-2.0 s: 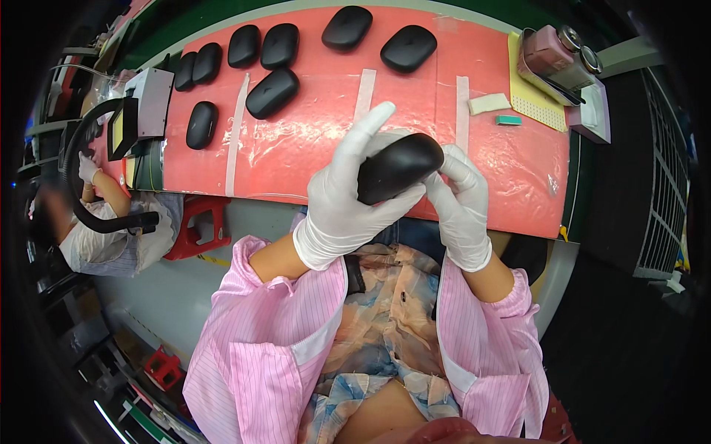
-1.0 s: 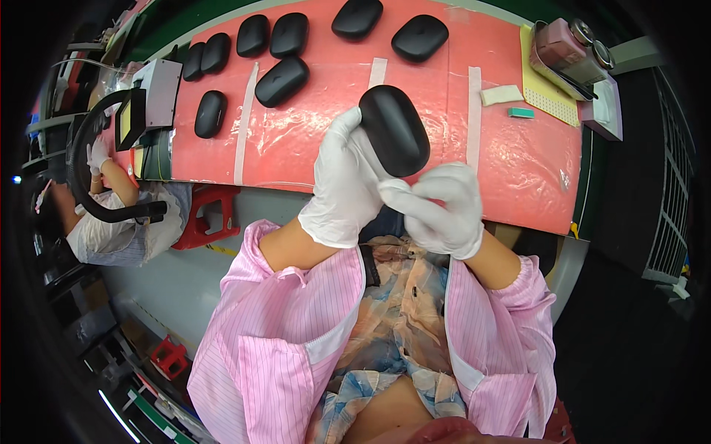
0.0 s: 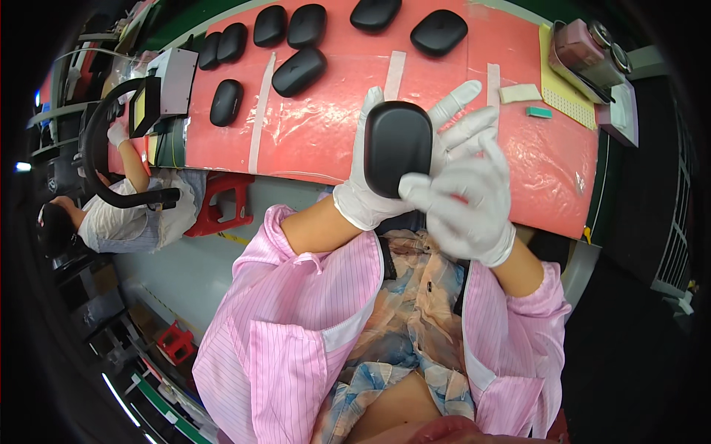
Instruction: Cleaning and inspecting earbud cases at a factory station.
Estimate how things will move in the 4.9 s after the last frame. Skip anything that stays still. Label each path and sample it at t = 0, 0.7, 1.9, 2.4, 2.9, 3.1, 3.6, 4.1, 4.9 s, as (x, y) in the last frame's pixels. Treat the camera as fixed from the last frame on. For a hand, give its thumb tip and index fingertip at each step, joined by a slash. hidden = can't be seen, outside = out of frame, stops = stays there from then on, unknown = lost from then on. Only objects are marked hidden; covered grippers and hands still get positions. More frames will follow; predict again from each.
black earbud case: (398, 149) (562, 137) (589, 139) stops
black earbud case: (439, 32) (460, 30) (475, 153) (481, 153) (414, 181) (290, 221) (196, 186) (216, 191) (322, 121)
white cleaning cloth: (414, 186) (464, 146) (464, 146) (464, 146) (464, 146) (456, 139) (496, 105) (533, 75) (577, 29)
left hand: (370, 82)/(476, 91) (472, 69)/(459, 13) (469, 198)/(466, 120) (468, 177)/(469, 115) (275, 137)/(442, 119) (222, 212)/(335, 182) (181, 201)/(189, 182) (196, 191)/(214, 185) (234, 90)/(362, 41)
right hand: (441, 200)/(410, 190) (552, 148)/(581, 128) (513, 182)/(532, 123) (578, 183)/(581, 183) (565, 180)/(567, 161) (472, 154)/(471, 129) (465, 146)/(446, 129) (542, 95)/(540, 81) (592, 47)/(578, 25)

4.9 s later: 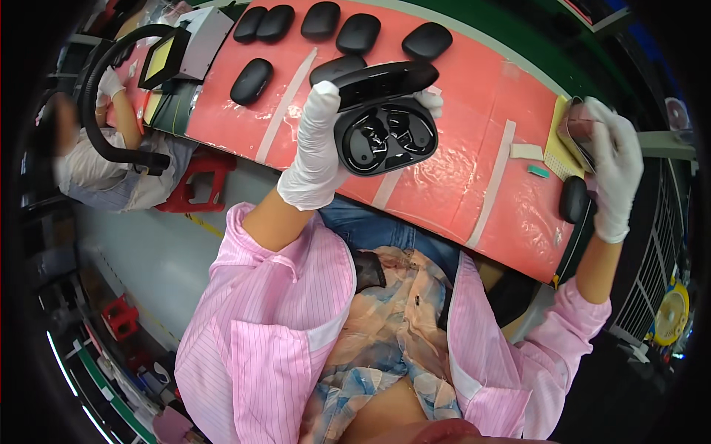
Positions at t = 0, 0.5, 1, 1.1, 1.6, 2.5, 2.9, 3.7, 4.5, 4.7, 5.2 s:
black earbud case: (386, 133) (406, 152) (394, 150) (396, 145) (411, 163) (427, 186) (427, 193) (440, 192) (448, 191) (445, 169) (449, 197)
white cleaning cloth: (592, 109) (437, 168) (455, 176) (483, 146) (450, 140) (522, 129) (438, 182) (521, 163) (520, 180) (525, 168) (497, 175)
left hand: (315, 74)/(421, 71) (361, 106)/(439, 95) (349, 92)/(436, 91) (348, 84)/(437, 86) (376, 100)/(454, 108) (410, 85)/(457, 129) (421, 107)/(456, 137) (417, 98)/(468, 144) (414, 107)/(471, 147) (441, 136)/(463, 148) (446, 165)/(467, 176)
right hand: (598, 124)/(592, 103) (447, 180)/(432, 166) (476, 193)/(462, 180) (484, 181)/(481, 154) (476, 161)/(461, 140) (523, 142)/(524, 119) (461, 189)/(438, 173) (527, 173)/(516, 156) (510, 189)/(510, 172) (510, 181)/(512, 161) (483, 193)/(477, 170)

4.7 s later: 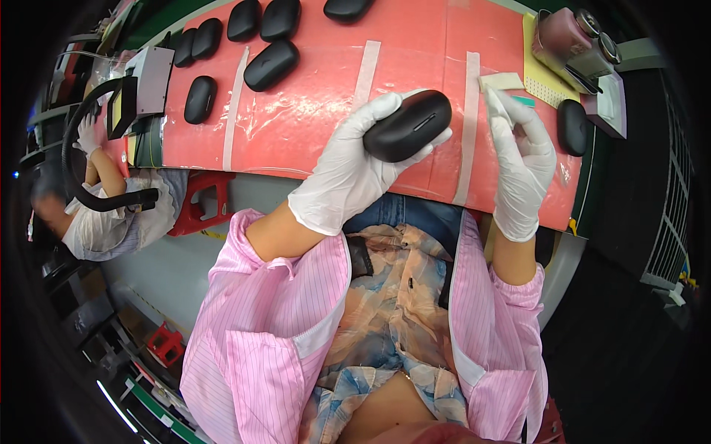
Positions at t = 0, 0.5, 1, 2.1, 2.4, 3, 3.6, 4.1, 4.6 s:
black earbud case: (408, 125) (418, 155) (426, 145) (420, 141) (417, 135) (406, 103) (400, 131) (394, 128) (436, 144)
white cleaning cloth: (493, 100) (451, 116) (466, 114) (463, 120) (492, 101) (406, 162) (397, 144) (407, 175) (483, 147)
left hand: (389, 89)/(426, 97) (401, 121)/(435, 127) (425, 136)/(433, 104) (424, 154)/(415, 76) (420, 131)/(432, 104) (360, 77)/(410, 80) (361, 76)/(442, 103) (352, 72)/(458, 86) (443, 145)/(433, 95)
right hand: (492, 121)/(488, 98) (463, 142)/(447, 117) (477, 129)/(462, 103) (462, 146)/(457, 103) (497, 115)/(493, 80) (427, 173)/(399, 161) (432, 156)/(401, 135) (433, 182)/(407, 169) (434, 182)/(463, 126)

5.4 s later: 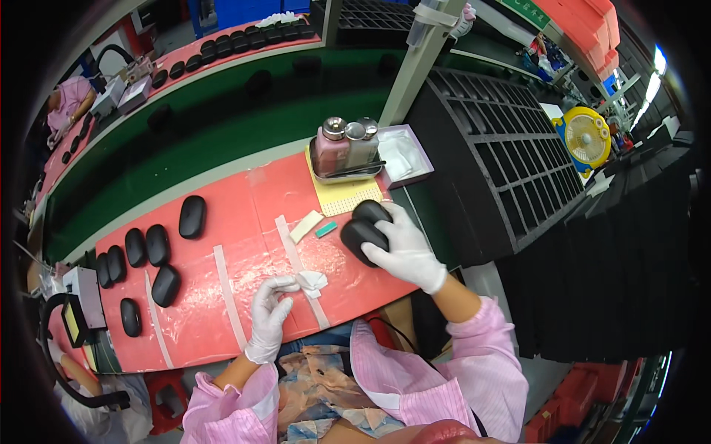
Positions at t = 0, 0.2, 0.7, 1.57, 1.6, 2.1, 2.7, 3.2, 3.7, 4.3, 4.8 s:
black earbud case: (373, 213) (466, 117) (482, 105) hidden hidden hidden hidden hidden hidden hidden hidden
black earbud case: (363, 241) (457, 139) (489, 114) hidden hidden hidden hidden hidden hidden hidden hidden
black earbud case: (259, 81) (259, 81) (259, 81) (235, 93) (235, 89) (219, 282) (243, 340) (252, 339) (249, 336) (255, 326) (255, 315)
black tweezers: (358, 170) (358, 170) (358, 170) (358, 170) (358, 170) (358, 170) (358, 170) (358, 170) (363, 164) (400, 210) (390, 182)
left hand: (293, 301)/(288, 281) (292, 307)/(287, 288) (269, 315)/(270, 289) (248, 97)/(235, 87) (249, 98)/(239, 88) (247, 286)/(236, 237) (283, 351)/(246, 284) (280, 355)/(264, 288) (267, 349)/(262, 289) (261, 319)/(293, 284) (281, 320)/(292, 281)
right hand: (368, 248)/(375, 226) (463, 157)/(463, 135) (485, 114)/(497, 105) (494, 120)/(503, 109) (496, 118)/(505, 105) (270, 293)/(247, 241) (287, 348)/(264, 299) (370, 188)/(385, 153) (387, 164)/(383, 157) (387, 212)/(388, 204) (381, 181)/(383, 176)

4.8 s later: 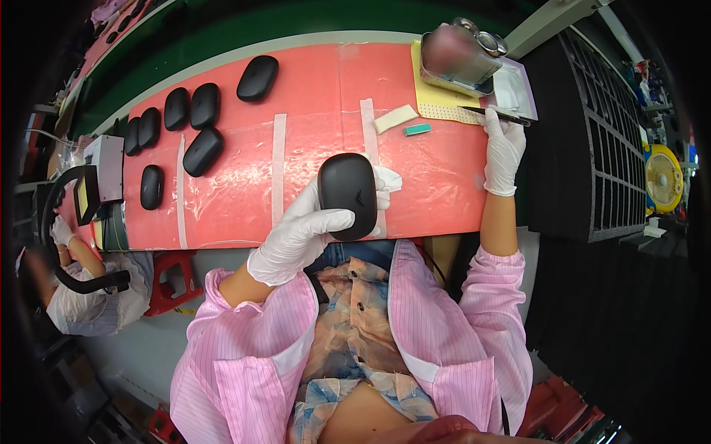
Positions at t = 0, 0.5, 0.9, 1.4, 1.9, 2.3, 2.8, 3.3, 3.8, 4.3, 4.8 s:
black tweezers: (497, 115) (502, 175) (428, 249) (507, 178) (470, 87) stops
small round sticker: hidden (444, 146) (343, 215) (352, 212) hidden hidden hidden hidden hidden hidden hidden
left hand: (357, 214)/(377, 171) (361, 217)/(381, 177) (366, 234)/(368, 172) (369, 227)/(368, 171) (332, 197)/(363, 157) unknown
right hand: (490, 111)/(492, 107) (494, 168)/(497, 156) (398, 268)/(419, 245) (497, 178)/(509, 163) (497, 80)/(493, 73) (415, 89)/(408, 69) (368, 114)/(361, 105) (365, 119)/(357, 112) (362, 128)/(355, 117) (374, 118)/(363, 108) (378, 114)/(371, 103)

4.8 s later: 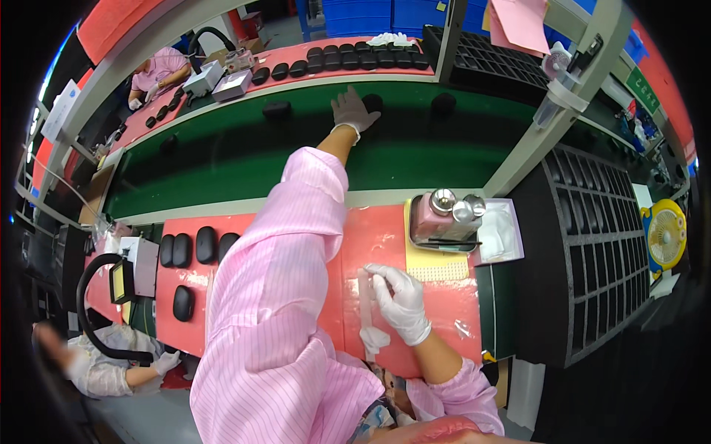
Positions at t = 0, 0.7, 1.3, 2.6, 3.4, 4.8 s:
black earbud case: (372, 103) (308, 110) (304, 121) (357, 272) stops
black earbud case: (277, 110) (274, 111) (276, 131) (325, 235) stops
red foam compartment tray: outside outside outside outside outside (206, 48)
left hand: (376, 112)/(354, 94) (309, 116)/(295, 108) (320, 130)/(291, 126) (255, 297)/(241, 261) (123, 14)/(109, 26) (382, 126)/(365, 102)
right hand: (376, 277)/(371, 268) (384, 279)/(376, 269) (386, 270)/(377, 262) (419, 272)/(414, 262) outside (441, 307)/(435, 293)

